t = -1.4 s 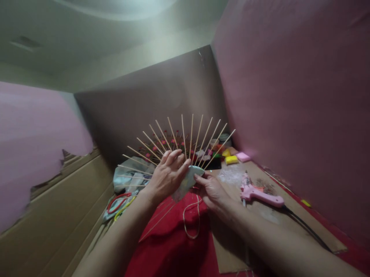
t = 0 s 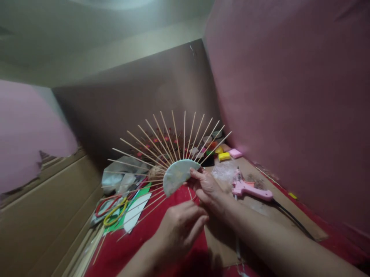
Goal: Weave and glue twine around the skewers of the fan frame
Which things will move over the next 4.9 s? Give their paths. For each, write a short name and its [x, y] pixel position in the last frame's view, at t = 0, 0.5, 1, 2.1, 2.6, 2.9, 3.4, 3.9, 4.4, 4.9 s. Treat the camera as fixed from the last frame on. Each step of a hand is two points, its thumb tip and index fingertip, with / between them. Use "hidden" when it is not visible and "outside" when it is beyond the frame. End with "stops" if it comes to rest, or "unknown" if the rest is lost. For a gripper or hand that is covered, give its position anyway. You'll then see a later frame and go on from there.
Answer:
left hand: [204, 213]/[206, 221] [169, 182]/[169, 184] [167, 183]/[168, 183] [192, 208]/[193, 215] unknown
right hand: [190, 168]/[192, 167] [190, 170]/[194, 168] [185, 173]/[186, 172] [186, 174]/[188, 173] [191, 173]/[191, 171] [190, 174]/[191, 170] [189, 176]/[191, 171] [188, 175]/[189, 172] [187, 177]/[188, 173] [185, 181]/[186, 173]

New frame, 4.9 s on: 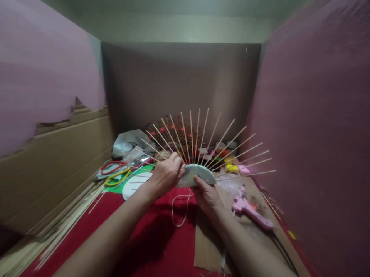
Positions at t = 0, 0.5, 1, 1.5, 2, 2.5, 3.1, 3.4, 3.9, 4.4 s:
semicircular fan frame with wooden skewers: [194, 169] [198, 165] [184, 162] [174, 157] [183, 166] [184, 166] [189, 168] [188, 169] [194, 164] [196, 167]
left hand: [184, 165]/[182, 168] [197, 221]/[200, 213] [173, 171]/[174, 172] [164, 168]/[165, 170] [172, 175]/[173, 180] [175, 176]/[174, 176] [176, 180]/[177, 180] unknown
right hand: [195, 176]/[197, 170] [202, 169]/[203, 167] [186, 184]/[186, 176] [189, 177]/[183, 178] [200, 170]/[198, 170] [200, 171]/[196, 168] [200, 172]/[190, 167] [190, 180]/[186, 173] [194, 173]/[191, 163] [186, 188]/[186, 164]

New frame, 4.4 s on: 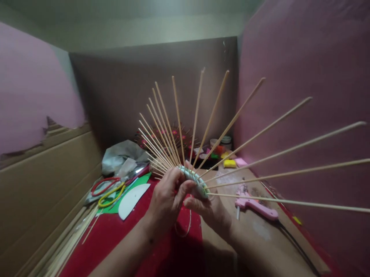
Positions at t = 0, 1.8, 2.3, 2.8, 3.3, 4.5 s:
semicircular fan frame with wooden skewers: [191, 173] hidden [167, 160] [170, 161] stops
right hand: [184, 199]/[180, 171] [190, 191]/[186, 173] [196, 178]/[186, 181] [195, 183]/[185, 191] [189, 187]/[192, 191] [192, 190]/[196, 189]

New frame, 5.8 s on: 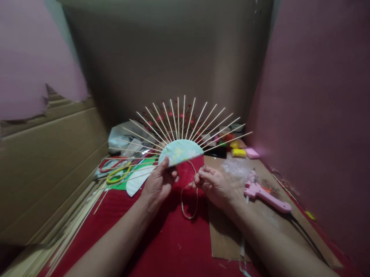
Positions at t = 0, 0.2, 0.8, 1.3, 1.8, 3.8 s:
semicircular fan frame with wooden skewers: [180, 146] [181, 147] [183, 149] [185, 159] [190, 160] [181, 160]
left hand: [171, 157]/[172, 159] [172, 159]/[174, 158] [174, 160]/[177, 162] [183, 169]/[183, 164] [181, 168]/[184, 165] [171, 170]/[173, 158]
right hand: [200, 172]/[202, 175] [199, 173]/[201, 174] [202, 170]/[199, 168] [203, 171]/[197, 172] [203, 169]/[197, 167] unknown

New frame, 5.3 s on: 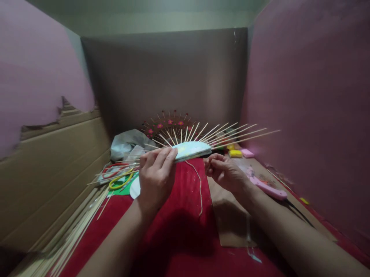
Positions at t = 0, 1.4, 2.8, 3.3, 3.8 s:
semicircular fan frame with wooden skewers: [188, 148] [183, 119] [184, 127] [184, 133] [175, 134]
pink hot glue gun: [264, 185] [264, 185] [257, 183] [258, 177] [248, 142]
length of beige twine: [200, 187] [198, 181] [190, 183] stops
left hand: [173, 161]/[180, 149] [178, 132]/[176, 127] [176, 135]/[177, 127] [179, 140]/[180, 133] [170, 142]/[172, 137]
right hand: [211, 162]/[211, 161] [200, 157]/[200, 156] [249, 182]/[243, 177] [261, 185]/[251, 164] [232, 147]/[226, 147]

